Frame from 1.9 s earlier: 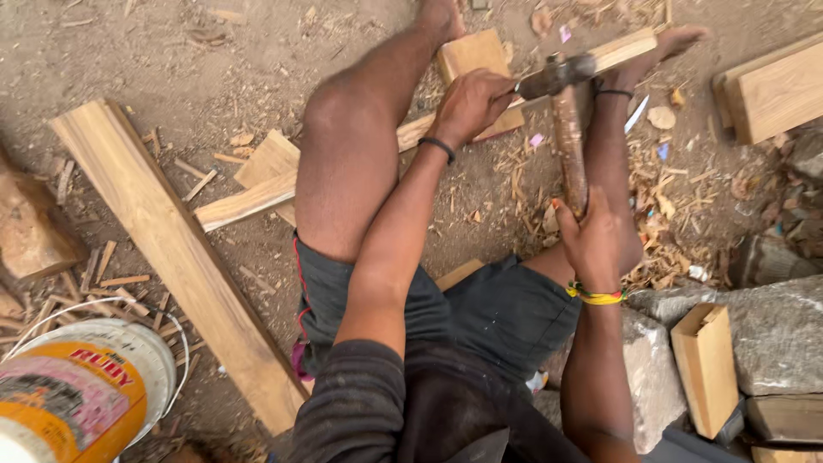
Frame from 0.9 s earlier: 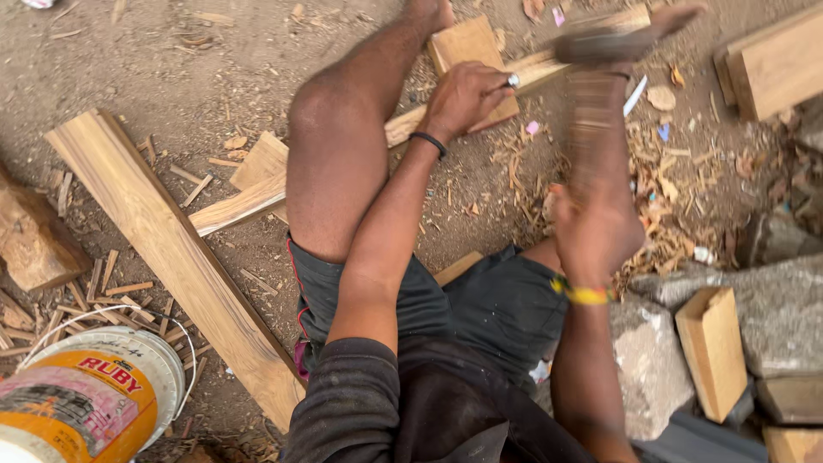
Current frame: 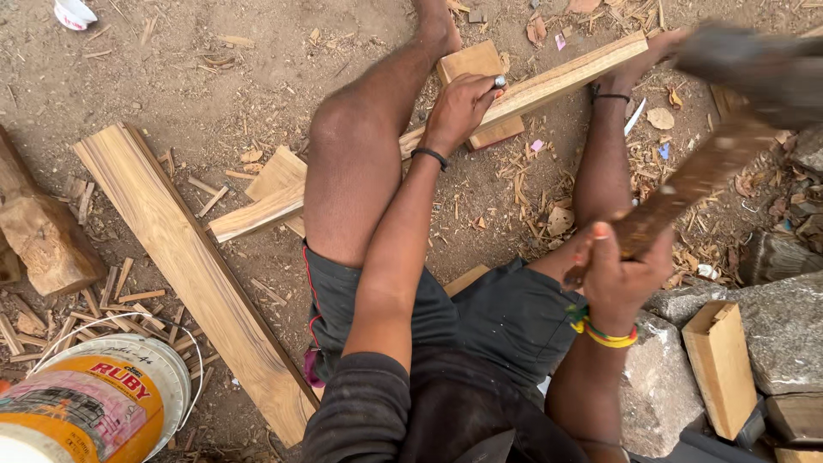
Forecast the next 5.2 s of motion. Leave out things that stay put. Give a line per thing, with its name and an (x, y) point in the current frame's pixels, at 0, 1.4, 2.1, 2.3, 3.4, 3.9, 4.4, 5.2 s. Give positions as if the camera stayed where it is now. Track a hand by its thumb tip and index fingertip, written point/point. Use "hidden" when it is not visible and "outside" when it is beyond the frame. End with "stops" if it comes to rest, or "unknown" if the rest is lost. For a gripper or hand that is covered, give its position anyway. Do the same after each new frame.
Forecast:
hammer with wooden handle: (707, 161) (729, 233) (662, 144) (762, 241) (734, 212) (587, 108) (712, 136) (545, 141)
metal chisel: (494, 85) (500, 91) (503, 98) (501, 96) (487, 86) stops
right hand: (604, 217)/(620, 216) (821, 222)/(779, 228) (591, 211)/(605, 205) (731, 225)/(740, 217) (666, 215)/(681, 215) (572, 204)/(610, 169) (615, 202)/(632, 199) (534, 215)/(551, 216)

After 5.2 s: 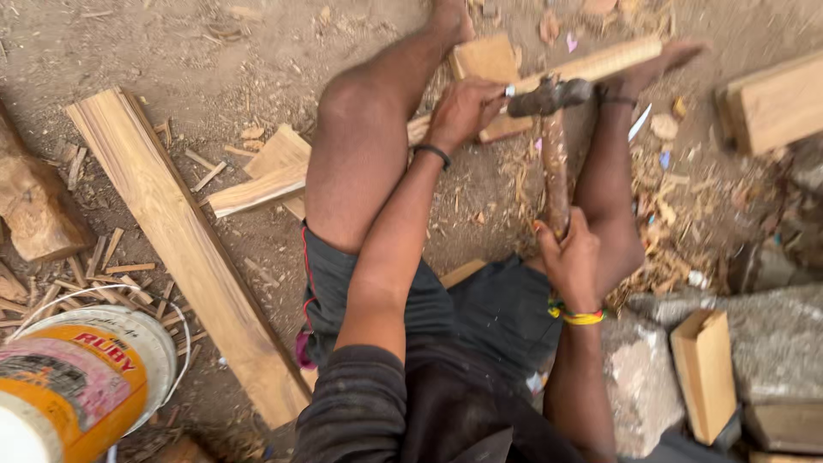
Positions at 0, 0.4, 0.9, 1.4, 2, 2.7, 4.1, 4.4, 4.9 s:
hammer with wooden handle: (554, 148) (735, 227) (553, 144) (534, 213) (562, 188) (748, 224) (561, 127) (762, 248) (535, 141)
metal chisel: (503, 94) (501, 100) (502, 104) (487, 101) (485, 89) (493, 91) (485, 93) (495, 96) (487, 98)
left hand: (497, 103)/(502, 91) (505, 106)/(505, 101) (504, 118)/(507, 105) (490, 106)/(493, 101) (490, 96)/(490, 88) (494, 99)/(495, 91) (498, 100)/(498, 89) (499, 106)/(499, 103) (494, 107)/(497, 98)
right hand: (539, 221)/(556, 223) (671, 219)/(694, 216) (550, 218)/(570, 211) (516, 261)/(522, 264) (525, 266)/(531, 268) (684, 212)/(692, 207) (549, 225)/(570, 212) (669, 247)/(688, 233) (543, 229)/(564, 224)

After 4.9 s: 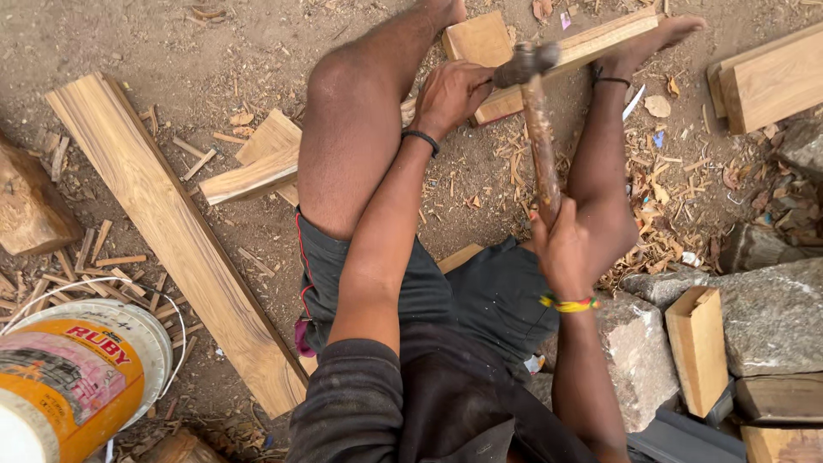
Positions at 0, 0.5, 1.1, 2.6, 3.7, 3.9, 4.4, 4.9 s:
hammer with wooden handle: (538, 122) (513, 190) (499, 188) (490, 192) (478, 189) (478, 183) stops
metal chisel: (489, 78) (477, 75) (498, 73) (490, 59) (491, 79) (495, 78) (488, 65) (480, 58)
long grooved wooden plank: (410, 113) (410, 113) (533, 98) (514, 104) (482, 158) stops
left hand: (495, 88)/(498, 79) (484, 80)/(482, 73) (506, 77)/(502, 71) (502, 62)/(499, 53) (499, 81)/(501, 72) (503, 83)/(501, 70) (493, 76)/(494, 70) (487, 64)/(484, 54)
right hand: (545, 213)/(567, 208) (496, 234)/(499, 238) (479, 230)/(482, 232) (483, 234)/(483, 233) (477, 219)/(476, 220) stops

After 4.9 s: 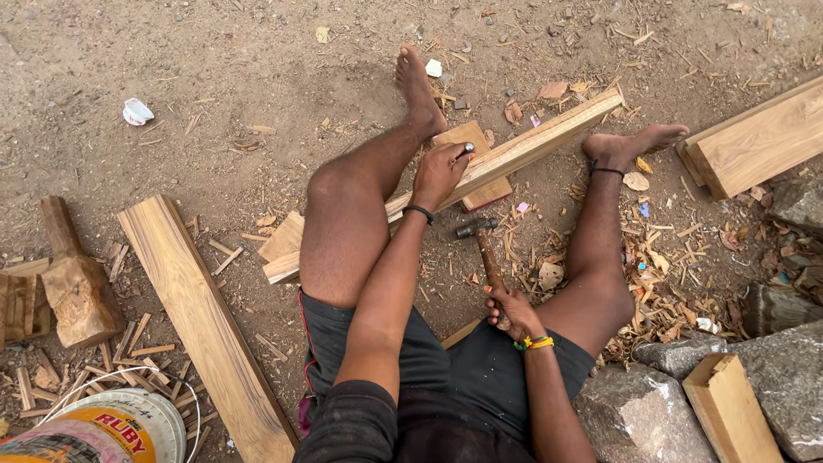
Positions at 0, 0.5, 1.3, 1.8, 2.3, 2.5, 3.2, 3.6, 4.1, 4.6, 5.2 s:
hammer with wooden handle: (487, 257) (487, 257) (492, 260) (490, 257) (492, 257) (495, 255) (501, 256) (501, 252) (519, 254) (627, 228) (543, 263)
left hand: (470, 155)/(468, 149) (466, 151)/(463, 146) (469, 153)/(466, 147) (464, 152)/(462, 146) (464, 145)/(469, 141) (466, 156)/(467, 149) (466, 160)/(463, 154) (472, 161)/(469, 155) (473, 166)/(468, 160) (473, 172)/(470, 168) (471, 167)/(469, 157)
right hand: (490, 288)/(490, 289) (487, 288)/(488, 288) (489, 292)/(489, 290) (490, 292)/(489, 289) (493, 288)/(495, 289) (494, 290)/(495, 288) (492, 287)/(494, 284) (495, 285)/(492, 285) (508, 291)/(511, 287) (559, 287)/(564, 271) (524, 289)/(522, 287)

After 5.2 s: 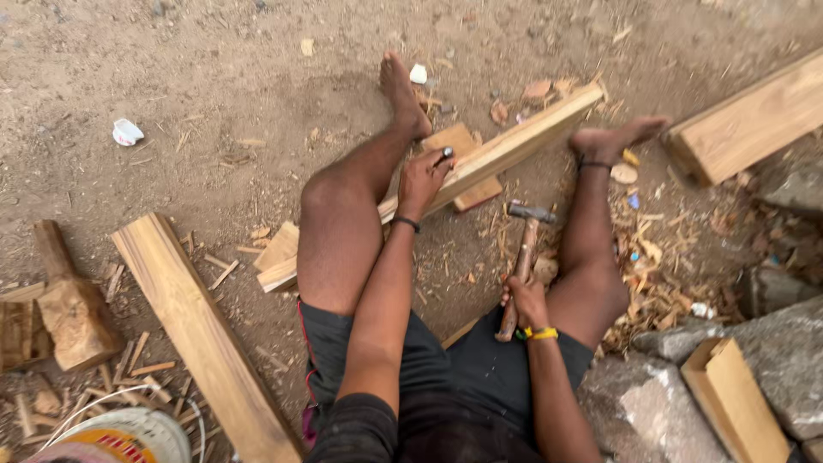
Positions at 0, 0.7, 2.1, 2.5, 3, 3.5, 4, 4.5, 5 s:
hammer with wooden handle: (526, 251) (539, 262) (539, 177) (660, 203) (518, 176) (675, 205) (520, 187) (630, 176) (569, 157)
metal chisel: (442, 156) (458, 154) (472, 167) (470, 165) (469, 161) (470, 171) (469, 173) (459, 162) (463, 164)
left hand: (451, 159)/(449, 149) (462, 160)/(460, 156) (471, 173)/(473, 165) (472, 171)/(472, 167) (473, 169)/(475, 161) (474, 176)/(476, 168) (473, 179)/(476, 169) (462, 165)/(462, 159) (466, 169)/(466, 160)
right hand: (508, 277)/(506, 276) (511, 303)/(519, 295) (536, 239)/(551, 218) (613, 205)/(649, 190) (531, 234)/(548, 222) (604, 213)/(621, 210) (543, 239)/(553, 238) (564, 226)/(581, 222) (542, 216)/(567, 202)

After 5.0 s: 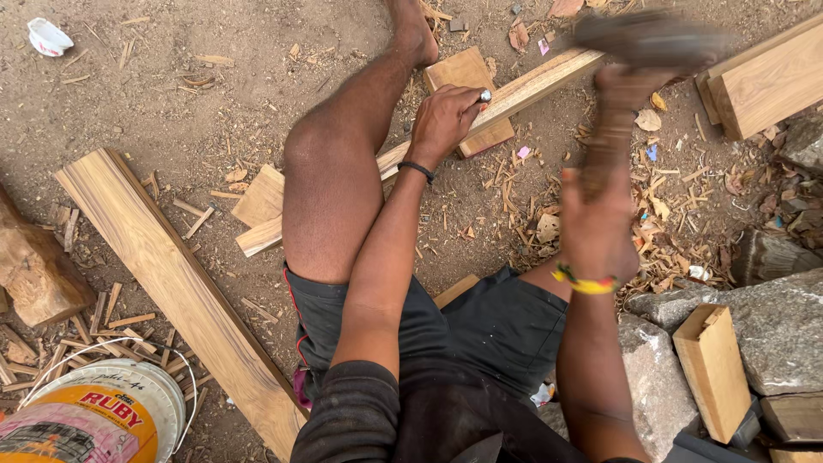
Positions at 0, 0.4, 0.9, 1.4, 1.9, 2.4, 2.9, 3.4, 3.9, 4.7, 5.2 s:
hammer with wooden handle: (617, 109) (590, 144) (785, 225) (586, 148) (744, 199) (601, 145) (747, 226) (522, 118) (731, 214) (591, 130) (751, 231)
metal chisel: (480, 99) (476, 98) (483, 103) (482, 98) (491, 111) (470, 95) (470, 94) (477, 100) (473, 92) (478, 99) (478, 108)
left hand: (482, 106)/(483, 94) (482, 106)/(486, 96) (487, 111)/(486, 103) (492, 109)/(492, 100) (497, 119)/(490, 115) (479, 102)/(481, 93) (472, 101)/(471, 93) (476, 107)/(479, 96) (477, 102)/(478, 92) (486, 106)/(489, 100) (483, 114)/(483, 107)
right hand: (571, 178)/(605, 164) (552, 203)/(573, 200) (754, 196)/(759, 197) (551, 208)/(565, 201) (655, 185)/(673, 189) (569, 211)/(579, 211) (694, 206)/(706, 208) (541, 188)/(558, 179) (673, 197)/(688, 204) (551, 204)/(564, 198) (747, 205)/(751, 209)

